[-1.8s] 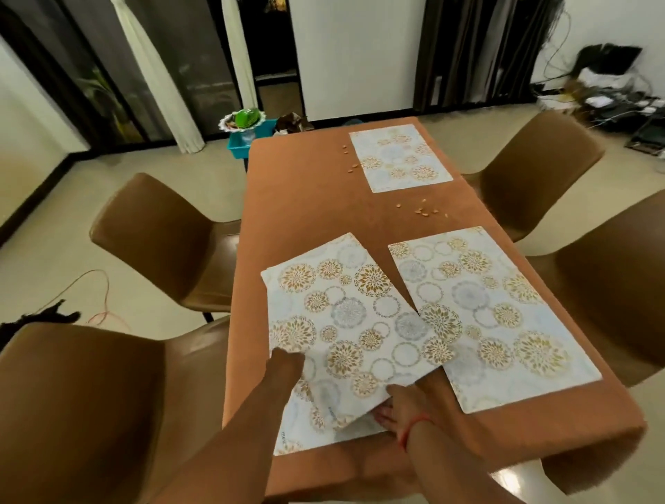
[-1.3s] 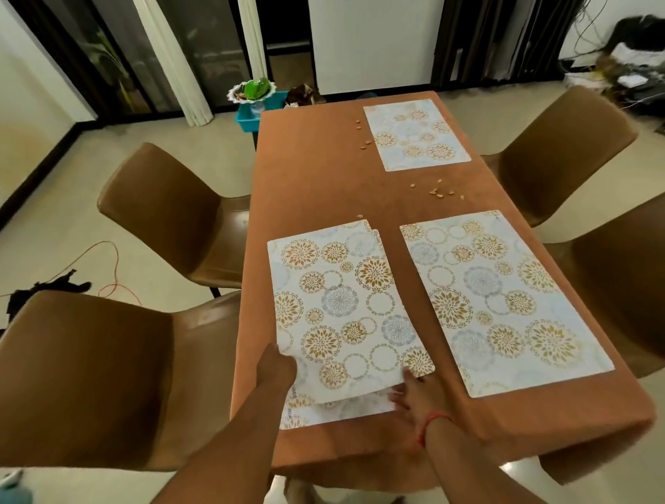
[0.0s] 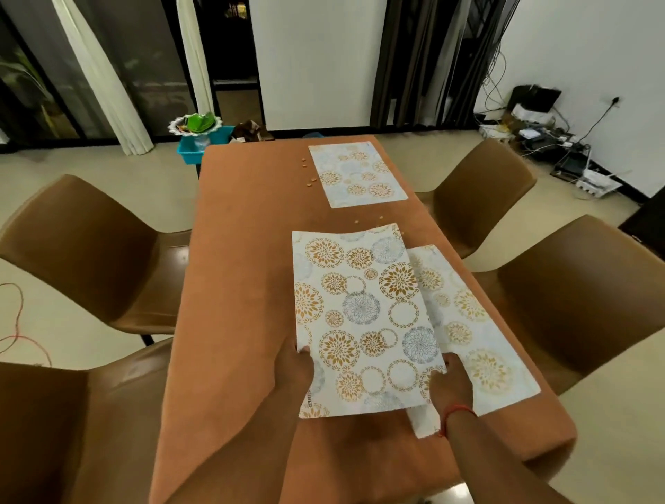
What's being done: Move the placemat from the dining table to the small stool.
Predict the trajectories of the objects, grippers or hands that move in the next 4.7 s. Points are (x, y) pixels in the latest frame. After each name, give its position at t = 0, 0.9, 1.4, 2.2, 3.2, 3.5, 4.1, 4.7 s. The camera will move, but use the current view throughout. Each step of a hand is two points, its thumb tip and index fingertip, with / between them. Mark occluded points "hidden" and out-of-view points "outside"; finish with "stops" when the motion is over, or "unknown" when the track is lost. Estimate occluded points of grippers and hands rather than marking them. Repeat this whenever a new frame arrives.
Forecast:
white floral placemat: (363, 317) (443, 322) (459, 330) outside outside outside outside (562, 102)
left hand: (304, 348)/(301, 339) (397, 368)/(399, 366) (405, 367)/(403, 345) (652, 372)/outside outside outside (635, 171)/(638, 160) (548, 123)/(548, 115)
right hand: (442, 377)/(433, 361) (517, 351)/(515, 347) (538, 366)/(538, 355) outside outside outside outside (588, 117)/(585, 114)

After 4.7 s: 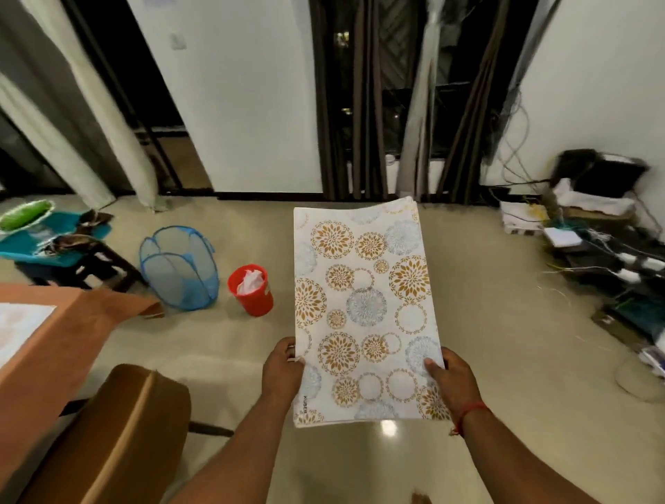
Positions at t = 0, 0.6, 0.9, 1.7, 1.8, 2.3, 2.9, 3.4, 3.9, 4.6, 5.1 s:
white floral placemat: (365, 312) (256, 224) (205, 204) (6, 276) outside outside outside outside outside (0, 236) (145, 158)
left hand: (299, 364)/(304, 344) (227, 273)/(224, 261) (180, 251)/(178, 242) (38, 315)/(20, 316) (24, 325)/(10, 330) outside (4, 341)/(4, 341) outside/(3, 360) outside outside (124, 181)/(124, 182)
right hand: (427, 362)/(421, 352) (305, 233)/(299, 229) (250, 208)/(244, 206) (65, 247)/(57, 246) (46, 257)/(35, 257) outside outside outside outside (60, 214)/(53, 213) (188, 157)/(184, 155)

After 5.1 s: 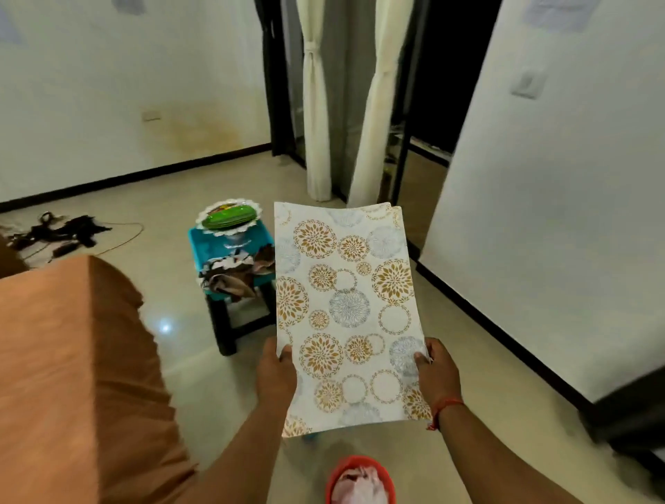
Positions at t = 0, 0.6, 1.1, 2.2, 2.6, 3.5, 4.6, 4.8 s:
white floral placemat: (347, 314) (503, 298) (438, 192) (257, 141) (232, 163) (237, 195) (238, 204) (238, 204)
left hand: (285, 346)/(287, 340) (437, 313)/(440, 313) (396, 215)/(399, 214) (247, 177)/(242, 180) (237, 194)/(232, 200) (262, 211)/(262, 217) (264, 220)/(267, 227) (259, 221)/(265, 229)
right hand: (418, 355)/(413, 346) (561, 356)/(558, 347) (480, 224)/(476, 220) (284, 151)/(278, 149) (251, 165)/(245, 166) (250, 191)/(245, 195) stops

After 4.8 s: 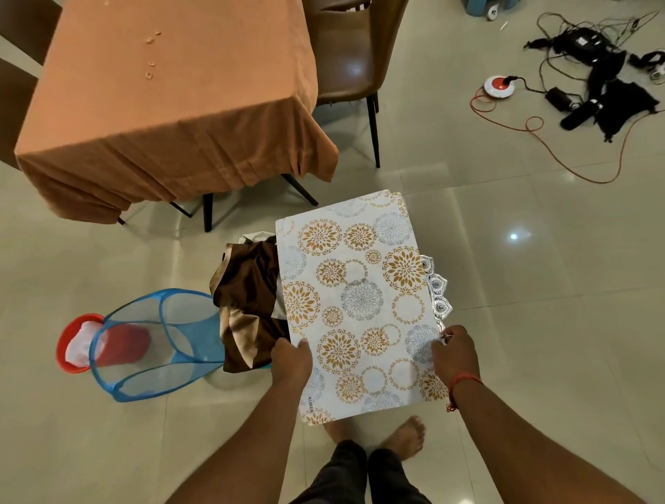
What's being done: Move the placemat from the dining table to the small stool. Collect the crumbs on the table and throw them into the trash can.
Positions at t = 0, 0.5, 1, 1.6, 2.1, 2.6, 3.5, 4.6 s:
left hand: (303, 339)/(292, 345) (348, 290)/(326, 263) (531, 191)/(495, 140) (632, 54)/(582, 17) outside outside (170, 43)/(143, 54) (154, 60)/(150, 56)
right hand: (434, 345)/(439, 338) (439, 289)/(465, 265) (591, 176)/(622, 118) outside outside outside (176, 14)/(159, 1) (163, 28)/(158, 32)

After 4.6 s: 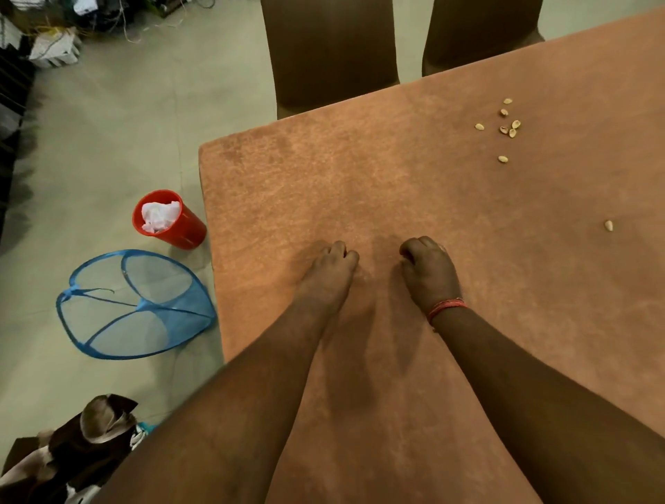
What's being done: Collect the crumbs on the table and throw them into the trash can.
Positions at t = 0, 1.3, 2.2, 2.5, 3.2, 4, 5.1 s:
few nut shell crumbs: (376, 253) outside hidden hidden hidden hidden hidden
left hand: (341, 271)/(351, 258) (521, 489)/outside outside unknown
right hand: (412, 259)/(403, 253) outside unknown

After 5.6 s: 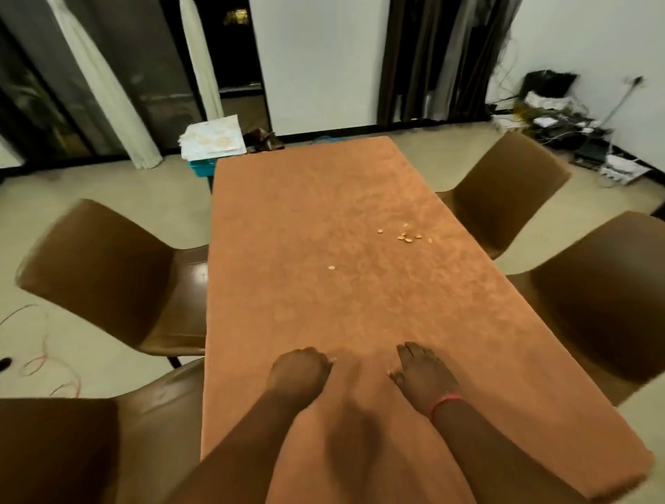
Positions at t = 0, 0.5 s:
left hand: (332, 361)/(320, 366) (258, 388)/(249, 406)
right hand: (390, 371)/(398, 346) (338, 261)/(329, 260)

